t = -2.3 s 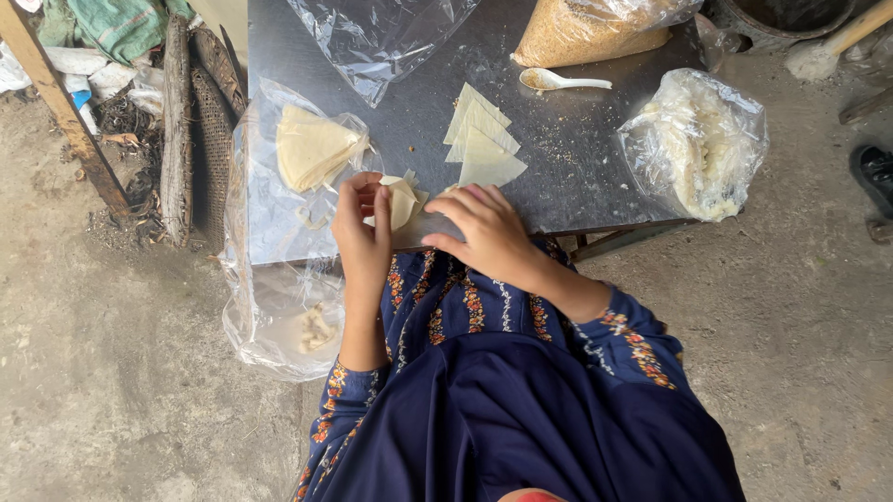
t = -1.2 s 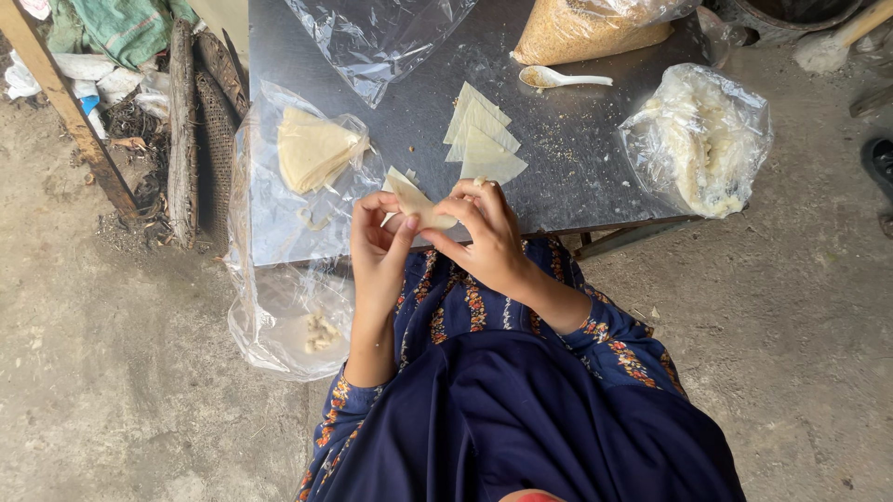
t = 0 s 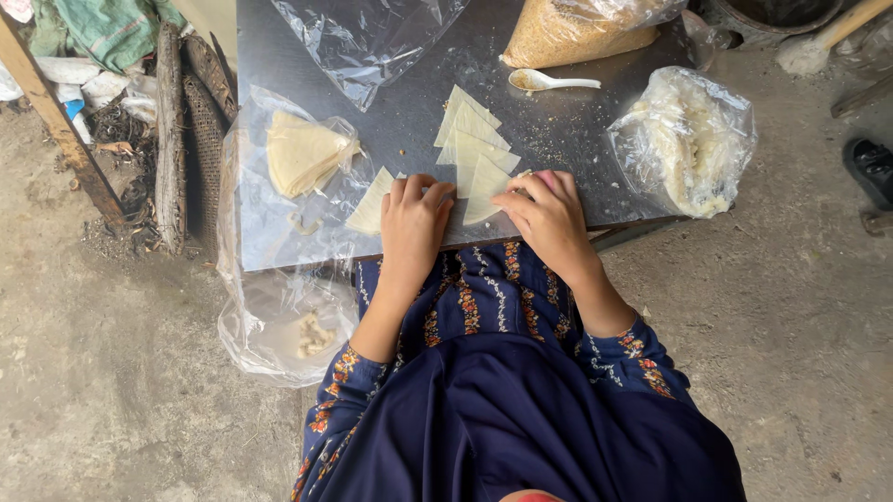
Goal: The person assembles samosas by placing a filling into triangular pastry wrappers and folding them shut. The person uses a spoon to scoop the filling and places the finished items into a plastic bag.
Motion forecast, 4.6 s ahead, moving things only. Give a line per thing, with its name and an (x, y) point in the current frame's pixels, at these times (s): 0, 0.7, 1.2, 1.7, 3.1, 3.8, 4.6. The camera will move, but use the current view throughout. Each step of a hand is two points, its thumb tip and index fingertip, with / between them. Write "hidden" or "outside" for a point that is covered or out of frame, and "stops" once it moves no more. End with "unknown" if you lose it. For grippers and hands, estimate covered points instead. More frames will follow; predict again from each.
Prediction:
triangular pastry wrapper: (483, 194) (479, 208) (479, 211) (495, 120) (484, 186) stops
triangular pastry wrapper: hidden hidden hidden hidden (399, 213) (508, 164) (481, 218)
small stack of pastry wrappers: (371, 206) (371, 206) (371, 206) (385, 202) (385, 200) (391, 203) (383, 214)
left hand: (449, 203)/(450, 187) (444, 184)/(445, 166) (457, 191)/(461, 171) (406, 233)/(398, 208) (388, 214)/(357, 184) (396, 227)/(392, 212) (469, 246)/(466, 230)
right hand: (505, 209)/(497, 200) (496, 223)/(497, 216) (499, 225)/(500, 218) (501, 147)/(506, 140) (403, 249)/(403, 212) (496, 175)/(485, 158) (498, 231)/(495, 223)

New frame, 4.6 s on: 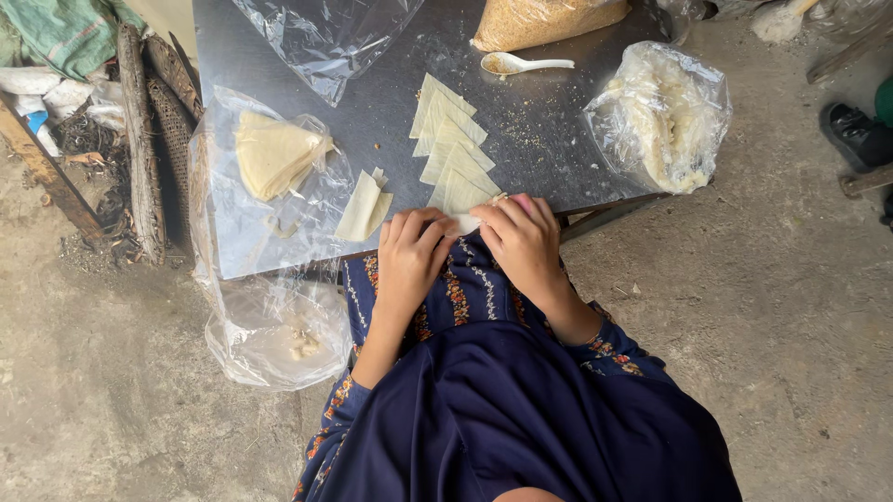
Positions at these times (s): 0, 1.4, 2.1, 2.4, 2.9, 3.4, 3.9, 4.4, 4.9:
left hand: (453, 236)/(449, 221) (429, 237)/(432, 220) (433, 237)/(431, 221) (438, 240)/(431, 217) (438, 241)/(431, 218) (455, 243)/(449, 229) (459, 229)/(447, 195) (469, 217)/(426, 165) (470, 216)/(426, 166)
right hand: (481, 219)/(477, 212) (662, 202)/(638, 167) (665, 195)/(645, 162) (670, 195)/(653, 174) (709, 194)/(702, 166) (501, 210)/(457, 191) (501, 192)/(454, 176) (511, 164)/(456, 148) (508, 158)/(449, 141)

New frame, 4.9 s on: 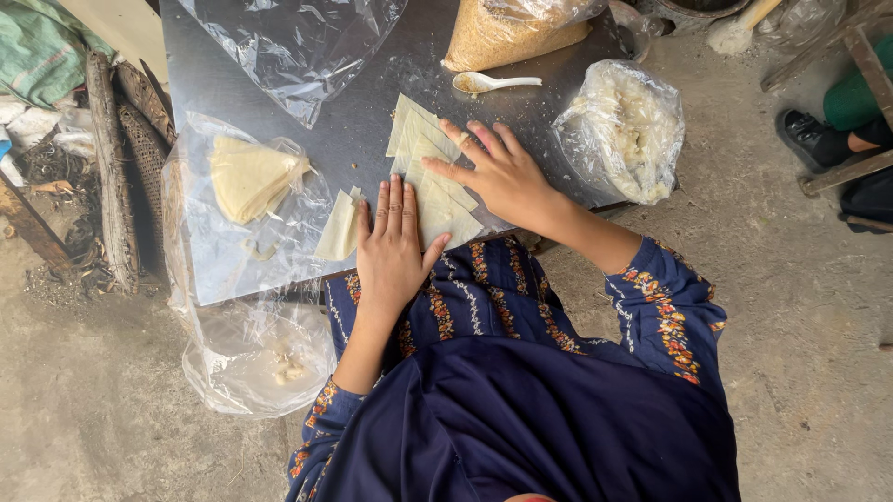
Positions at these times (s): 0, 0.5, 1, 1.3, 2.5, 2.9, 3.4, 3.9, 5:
left hand: (450, 232)/(404, 185) (451, 231)/(405, 183) (451, 231)/(403, 183) (446, 225)/(407, 179) (410, 173)/(398, 157) (404, 170)/(397, 162) (402, 172)/(397, 159) (402, 175)/(397, 160) (435, 265)/(430, 243)
right hand: (484, 174)/(426, 160) (484, 158)/(425, 139) (483, 151)/(423, 122) (461, 156)/(409, 136) (452, 132)/(408, 113) (463, 122)/(408, 112) (445, 111)/(396, 93) (444, 80)/(430, 57) unknown

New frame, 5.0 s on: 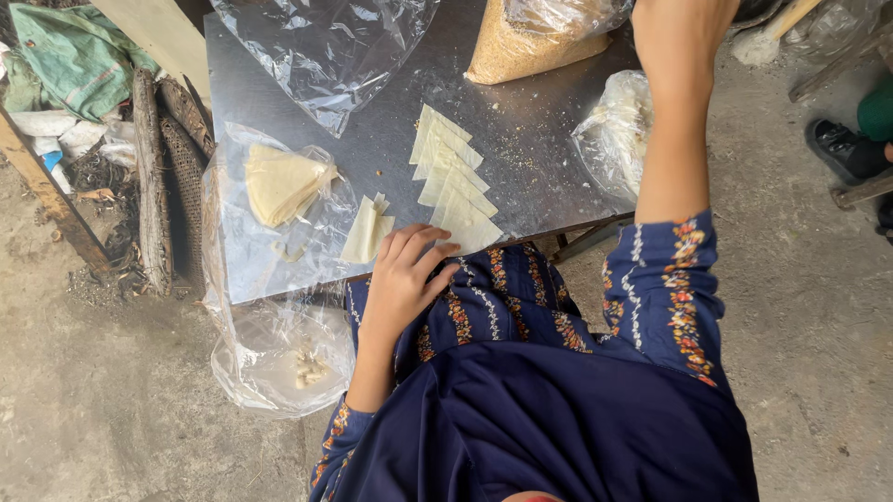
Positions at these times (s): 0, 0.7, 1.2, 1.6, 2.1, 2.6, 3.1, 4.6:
white plastic spoon: hidden hidden hidden (490, 215) (484, 223) (484, 224) (484, 225) (542, 175)

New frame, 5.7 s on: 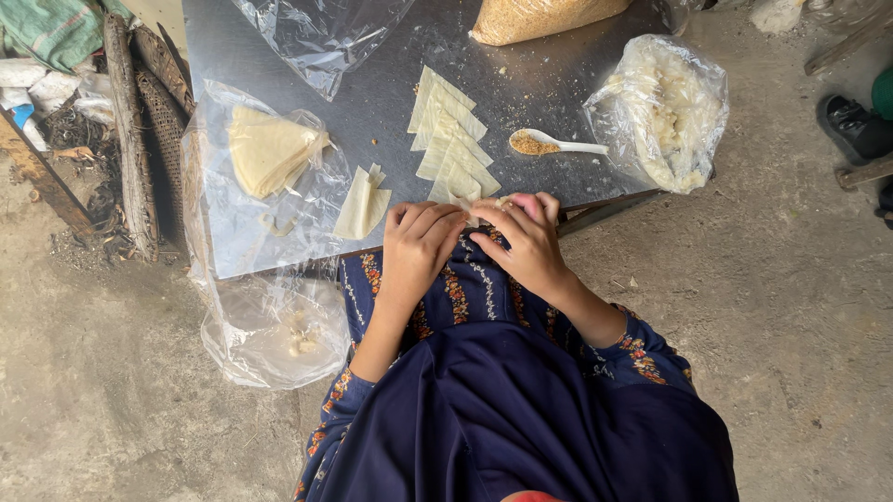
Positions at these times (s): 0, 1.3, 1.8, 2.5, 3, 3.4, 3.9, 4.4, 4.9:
triangular pastry wrapper: (469, 206) (456, 197) (453, 191) (450, 179) (450, 176) (447, 169) (451, 155) (414, 218) hidden
left hand: (462, 225)/(459, 213) (456, 197)/(453, 188) (455, 196)/(451, 186) (449, 189)/(446, 170) (450, 190)/(445, 169) (449, 191)/(442, 173) (449, 205)/(444, 196) (421, 227)/(409, 207) (197, 348)/(190, 350)
right hand: (472, 234)/(476, 211) (465, 202)/(467, 191) (459, 201)/(463, 187) (459, 188)/(454, 171) (459, 183)/(455, 161) (454, 175)/(454, 156) (452, 162)/(458, 144) (439, 218)/(426, 194) (583, 136)/(586, 123)

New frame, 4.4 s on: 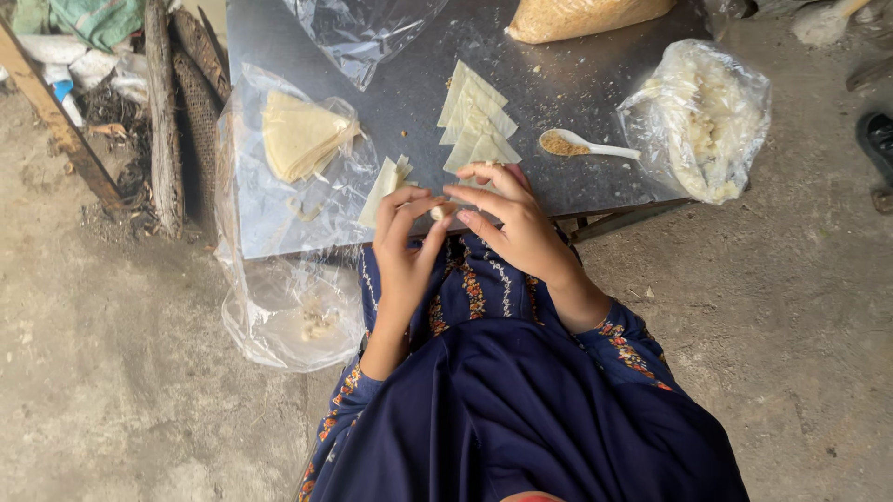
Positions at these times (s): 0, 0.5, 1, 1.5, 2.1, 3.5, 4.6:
white plastic spoon: (580, 145) (582, 142) (584, 145) (519, 164) (504, 178) (570, 150) (570, 150)
triangular pastry wrapper: (488, 153) (488, 153) (488, 153) (488, 153) (490, 180) stops
left hand: (445, 222)/(435, 201) (218, 326)/(211, 328) (186, 328)/(183, 323) (462, 217)/(465, 202) (462, 199)/(455, 197) (475, 213)/(476, 197) (478, 213)/(477, 199)
right hand: (464, 214)/(454, 189) (614, 139)/(619, 127) (616, 145)/(620, 138) (546, 160)/(547, 159) (524, 179)/(528, 172) (509, 198)/(514, 186) (489, 209)/(486, 188)

